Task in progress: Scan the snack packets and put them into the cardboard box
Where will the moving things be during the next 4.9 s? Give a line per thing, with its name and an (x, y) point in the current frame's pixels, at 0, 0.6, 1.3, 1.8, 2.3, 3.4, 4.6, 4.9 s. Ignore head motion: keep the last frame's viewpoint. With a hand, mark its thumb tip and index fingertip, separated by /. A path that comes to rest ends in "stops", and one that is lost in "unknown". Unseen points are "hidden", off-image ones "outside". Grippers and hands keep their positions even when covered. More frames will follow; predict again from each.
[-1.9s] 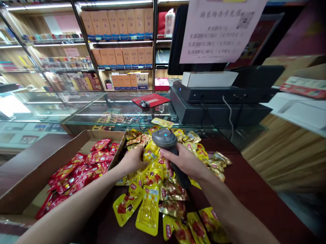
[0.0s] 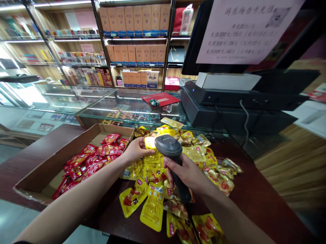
black handheld barcode scanner: (171, 153) (173, 153) (179, 152) (189, 142) (174, 148) (176, 149) stops
yellow snack packet: (150, 143) (125, 148) (86, 156) stops
yellow snack packet: hidden hidden hidden (162, 147) (153, 145) (157, 143) (155, 140) (120, 136)
right hand: (163, 159)/(164, 161) (164, 159)/(168, 162) (168, 161)/(171, 165) (179, 145)/(181, 150) (166, 148)/(169, 153) (166, 150)/(170, 158) stops

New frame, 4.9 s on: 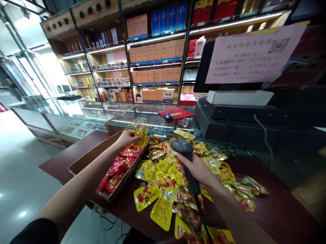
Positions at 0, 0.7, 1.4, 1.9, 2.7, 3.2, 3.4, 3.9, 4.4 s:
black handheld barcode scanner: (184, 155) (188, 153) (191, 150) (188, 151) (182, 155) stops
yellow snack packet: (141, 136) (125, 160) stops
yellow snack packet: hidden hidden (170, 160) (169, 161) (165, 149) stops
left hand: (144, 138)/(143, 137) (151, 148)/(150, 143) (168, 165)/(167, 158) (168, 166)/(165, 165) (167, 152)/(165, 148) stops
right hand: (176, 153)/(179, 162) (178, 152)/(181, 160) (182, 150)/(184, 158) (180, 151)/(183, 159) (174, 155)/(178, 163) stops

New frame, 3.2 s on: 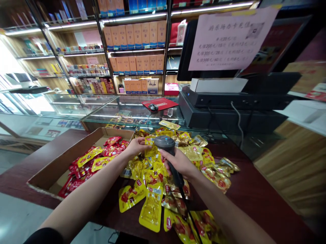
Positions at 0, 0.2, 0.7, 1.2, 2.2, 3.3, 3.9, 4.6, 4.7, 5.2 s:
black handheld barcode scanner: (168, 149) (168, 149) (169, 149) (170, 148) (167, 151) (189, 136) (183, 139) (178, 142) (178, 142) (173, 145)
yellow snack packet: (151, 144) (151, 144) (151, 144) (152, 143) (82, 134) (101, 145) stops
yellow snack packet: hidden hidden hidden hidden hidden (169, 155) (167, 158) (155, 142) stops
left hand: (154, 147)/(152, 142) (154, 148)/(152, 142) (154, 147)/(152, 142) (154, 148)/(152, 142) (97, 129)/(95, 126) (169, 158)/(167, 149) (172, 167)/(166, 154) (158, 138)/(160, 143) (159, 141)/(159, 144) (158, 143)/(158, 141)
right hand: (159, 150)/(164, 158) (160, 150)/(164, 158) (160, 149)/(164, 158) (161, 149)/(165, 157) (158, 152)/(162, 160) (180, 136)/(181, 145) (175, 139)/(176, 148) (170, 143)/(172, 151) (170, 143)/(172, 151) (164, 148)/(169, 156)

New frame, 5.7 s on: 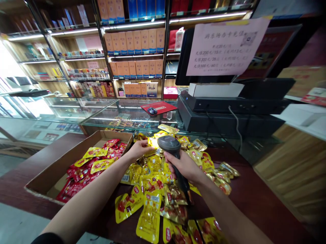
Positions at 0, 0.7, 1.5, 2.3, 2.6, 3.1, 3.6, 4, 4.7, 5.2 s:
black handheld barcode scanner: (172, 150) (173, 149) (170, 154) (186, 143) (182, 144) (179, 145) (174, 149) stops
yellow snack packet: (152, 144) (150, 144) (109, 154) stops
yellow snack packet: hidden hidden hidden (169, 176) (167, 174) (158, 160) (155, 146) (156, 146) (155, 146) (144, 138)
left hand: (157, 149)/(157, 146) (156, 147)/(155, 144) (119, 140)/(118, 133) (165, 165)/(165, 160) (165, 177)/(162, 172) (161, 159)/(156, 158) (158, 149)/(152, 145) (157, 149)/(153, 146) (156, 148)/(151, 146) (144, 140)/(141, 136)
right hand: (163, 152)/(168, 160) (164, 152)/(168, 160) (160, 156)/(165, 163) (177, 144)/(179, 152) (173, 145)/(176, 154) (171, 147)/(174, 155) (165, 151)/(170, 158) stops

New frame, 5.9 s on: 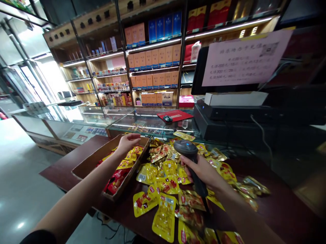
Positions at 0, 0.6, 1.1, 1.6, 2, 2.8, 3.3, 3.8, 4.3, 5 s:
black handheld barcode scanner: (188, 155) (194, 151) (191, 153) (194, 152) (184, 159) (177, 163) (177, 162) (178, 162) (181, 160) (186, 156)
yellow snack packet: (167, 184) (167, 184) (172, 184) (169, 157) (165, 150) (162, 146) (162, 146) (162, 146) (139, 134) (134, 143)
left hand: (143, 139)/(141, 136) (172, 182)/(169, 178) (169, 199)/(171, 181) (168, 161)/(169, 156) (162, 151)/(160, 147) (161, 148)/(157, 146) (160, 148)/(159, 146) (162, 148)/(157, 146) (140, 137)/(137, 135) (153, 145)/(151, 142)
right hand: (180, 156)/(185, 164) (184, 153)/(189, 161) (181, 154)/(186, 162) (184, 152)/(188, 160) (175, 160)/(181, 166) (169, 166)/(175, 170) (169, 166)/(176, 172) (170, 165)/(175, 170) (173, 163)/(178, 167) (177, 158)/(183, 165)

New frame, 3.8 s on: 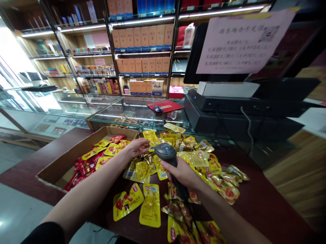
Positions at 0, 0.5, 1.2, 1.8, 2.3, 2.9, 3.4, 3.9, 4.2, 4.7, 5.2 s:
black handheld barcode scanner: (169, 158) (173, 156) (178, 152) (186, 147) (183, 149) (170, 157) (167, 160) stops
yellow snack packet: (151, 139) (125, 127) (120, 137) (115, 146) (115, 146) (115, 146) (115, 146) (115, 146) (115, 146) hidden hidden
yellow snack packet: (161, 169) (161, 169) (161, 169) (164, 167) (162, 162) (151, 143) (151, 142) (151, 142) (150, 139) (110, 131) (118, 151)
left hand: (151, 142)/(146, 140) (126, 130)/(123, 128) (141, 139)/(140, 136) (161, 161)/(162, 155) (159, 161)/(161, 154) (152, 139)/(150, 141) (152, 138)/(149, 140) (153, 138)/(149, 139) (151, 135)/(147, 136) (111, 133)/(108, 133) (124, 140)/(121, 138)
right hand: (160, 162)/(166, 167) (164, 160)/(169, 164) (169, 156)/(174, 162) (176, 149)/(180, 157) (172, 151)/(178, 159) (161, 162)/(167, 167) (159, 166)/(166, 169) (159, 164)/(165, 167) stops

